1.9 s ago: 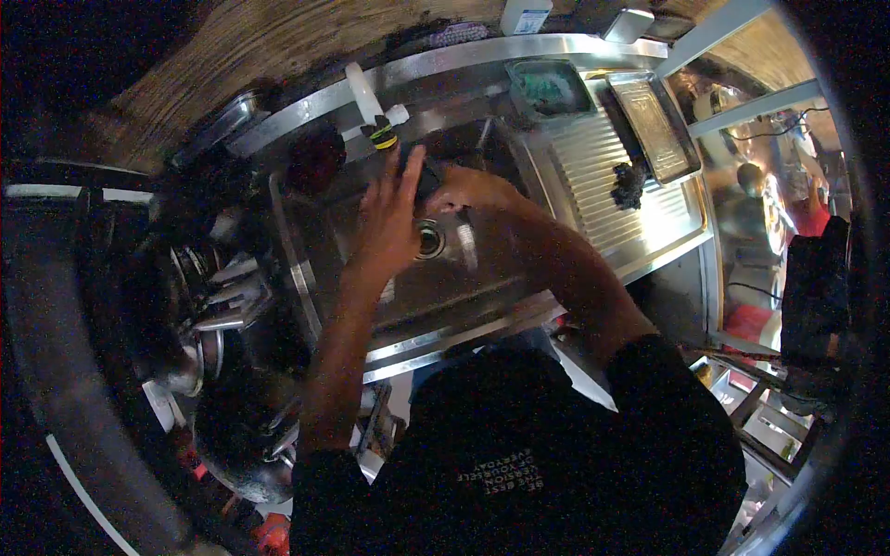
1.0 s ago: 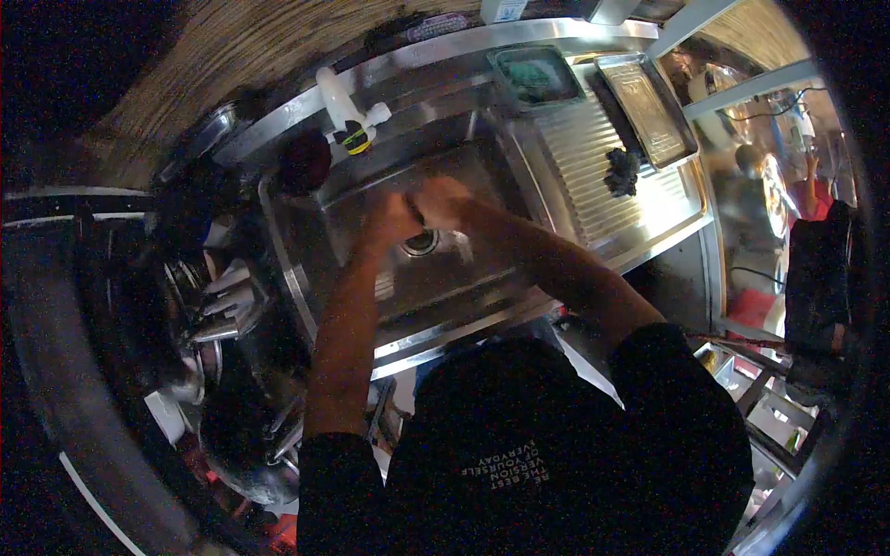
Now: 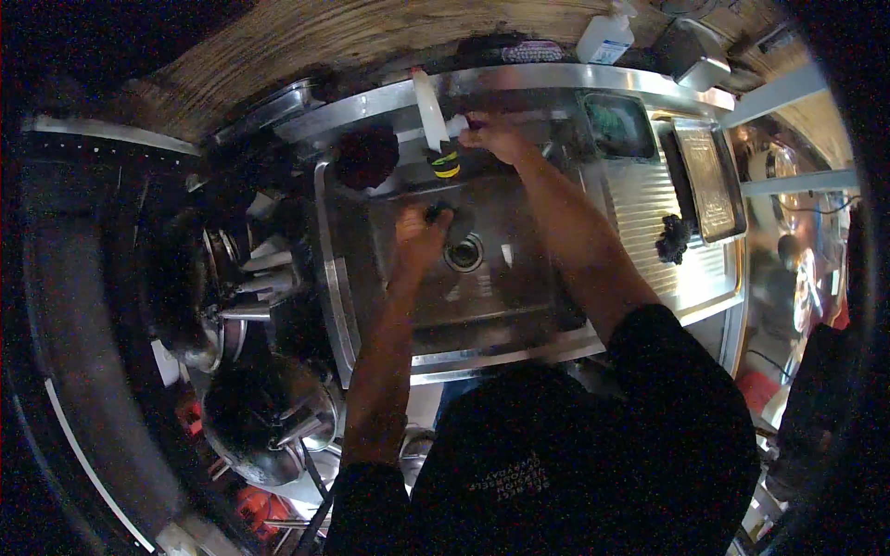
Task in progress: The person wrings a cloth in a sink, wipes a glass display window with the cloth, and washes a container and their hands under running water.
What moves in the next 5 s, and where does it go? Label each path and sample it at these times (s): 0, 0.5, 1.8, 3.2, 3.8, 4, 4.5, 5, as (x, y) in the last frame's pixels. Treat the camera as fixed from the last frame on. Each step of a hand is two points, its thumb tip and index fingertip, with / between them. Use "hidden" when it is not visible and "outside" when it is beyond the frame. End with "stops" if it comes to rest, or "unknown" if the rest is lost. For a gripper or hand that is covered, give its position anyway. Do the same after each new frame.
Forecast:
dark blue cloth: (437, 215) (476, 182) (423, 199) (488, 263) (481, 287) (459, 294) (478, 304) (571, 262)
left hand: (447, 211)/(431, 210) (465, 169)/(467, 168) (474, 229)/(457, 203) (499, 273)/(482, 263) (499, 302)/(493, 293) (480, 308)/(470, 293) (481, 305)/(470, 292) (578, 251)/(566, 245)
right hand: (461, 133)/(462, 122) (473, 164)/(452, 172) (421, 220)/(417, 193) (489, 273)/(485, 259) (458, 149)/(469, 115) (450, 138)/(454, 117) (451, 127)/(462, 124) (592, 281)/(581, 268)

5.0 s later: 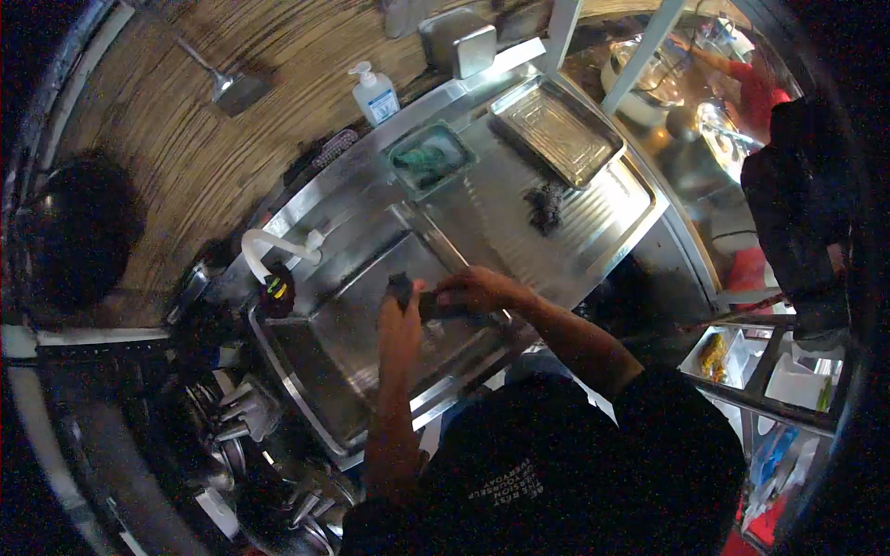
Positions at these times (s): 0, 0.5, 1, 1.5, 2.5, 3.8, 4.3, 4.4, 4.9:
dark blue cloth: (421, 297) (518, 225) (557, 241) (565, 259) (681, 109) outside (561, 69) (572, 48) (578, 22)
left hand: (416, 287)/(414, 286) (533, 220)/(522, 204) (543, 208)/(552, 194) (535, 308)/(545, 282) (527, 281)/(524, 277) (516, 251)/(503, 242) stops
right hand: (445, 302)/(439, 295) (523, 240)/(518, 220) (591, 232)/(581, 217) (556, 280)/(581, 243) (719, 101)/(702, 94) (587, 9)/outside (568, 74)/(557, 65) (577, 52)/(567, 40) (589, 39)/(577, 23)

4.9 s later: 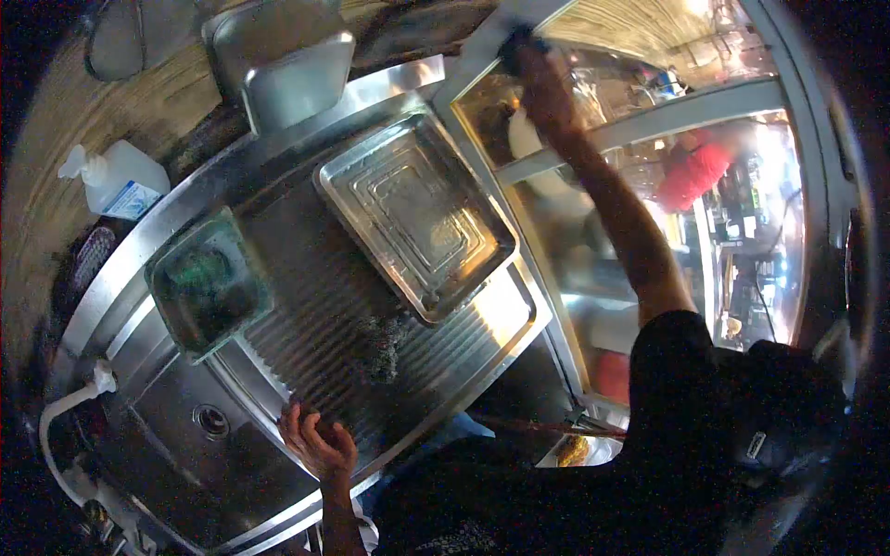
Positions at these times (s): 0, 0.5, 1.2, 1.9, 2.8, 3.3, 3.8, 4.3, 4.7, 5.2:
dark blue cloth: (521, 50) (690, 82) (524, 206) (536, 252) (667, 229) (540, 248) (598, 145) (749, 193) (569, 292) (556, 302)
right hand: (527, 81)/(520, 50) (661, 111)/(686, 84) (528, 223)/(519, 200) (538, 269)/(530, 246) (652, 239)/(686, 223) (545, 269)/(543, 242) (587, 185)/(602, 161) (713, 190)/(748, 178) (575, 318)/(572, 292) (557, 324)/(554, 307)

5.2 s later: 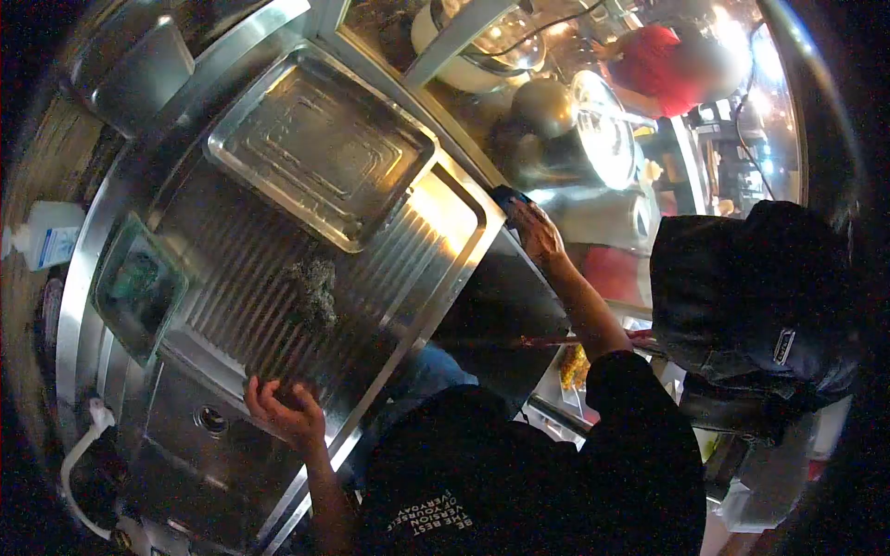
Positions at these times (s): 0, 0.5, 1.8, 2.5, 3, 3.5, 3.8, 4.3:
dark blue cloth: (510, 202) (552, 200) (532, 241) (526, 226) (520, 222) (548, 254) (524, 243) (531, 252)
right hand: (518, 225)/(509, 207) (558, 225)/(559, 200) (547, 258)/(541, 243) (536, 257)/(528, 236) (524, 245)/(520, 222) (546, 274)/(547, 257) (541, 243)/(538, 242) (551, 244)/(546, 244)

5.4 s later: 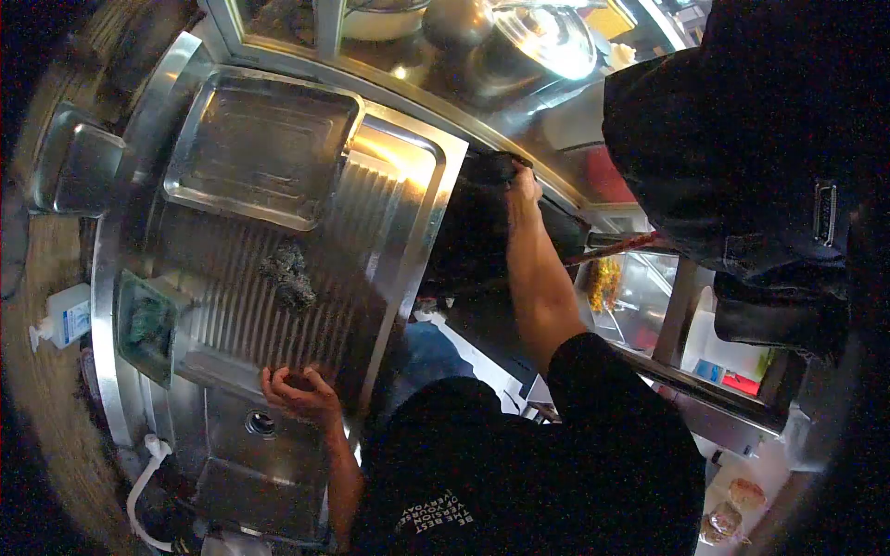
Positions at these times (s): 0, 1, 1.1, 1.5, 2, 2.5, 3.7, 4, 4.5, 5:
dark blue cloth: (498, 168) (504, 169) (502, 169) (508, 167) (501, 171) (599, 137) (615, 185) (595, 189) (560, 57) (461, 88)
right hand: (516, 159)/(518, 162) (521, 156)/(519, 160) (521, 163)/(518, 166) (526, 157)/(523, 162) (521, 157)/(521, 169) (576, 136)/(602, 131) (596, 173)/(624, 181) (597, 156)/(632, 148) (554, 72)/(571, 33) (438, 107)/(434, 85)

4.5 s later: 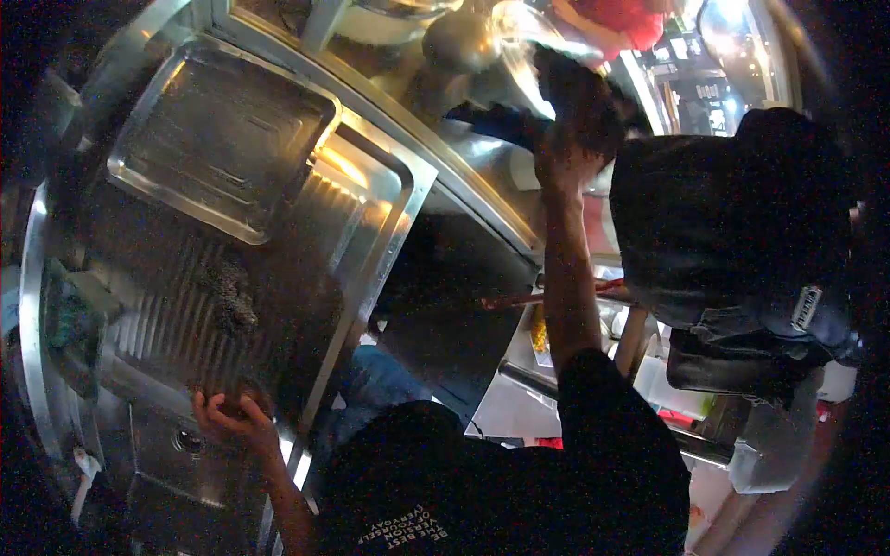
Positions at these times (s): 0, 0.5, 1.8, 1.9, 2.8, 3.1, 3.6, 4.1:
dark blue cloth: (563, 104) (449, 113) (368, 91) (384, 98) (327, 68) (439, 143) (244, 16) outside
left hand: (237, 397)/(218, 397) (235, 403)/(215, 401) (227, 409)/(210, 407) (226, 412)/(209, 410) (226, 406)/(211, 404) stops
right hand: (553, 118)/(582, 83) (420, 129)/(421, 105) (394, 63)/(393, 60) (433, 59)/(414, 53) (321, 81)/(306, 66) (426, 161)/(408, 142) (244, 35)/(228, 29) outside

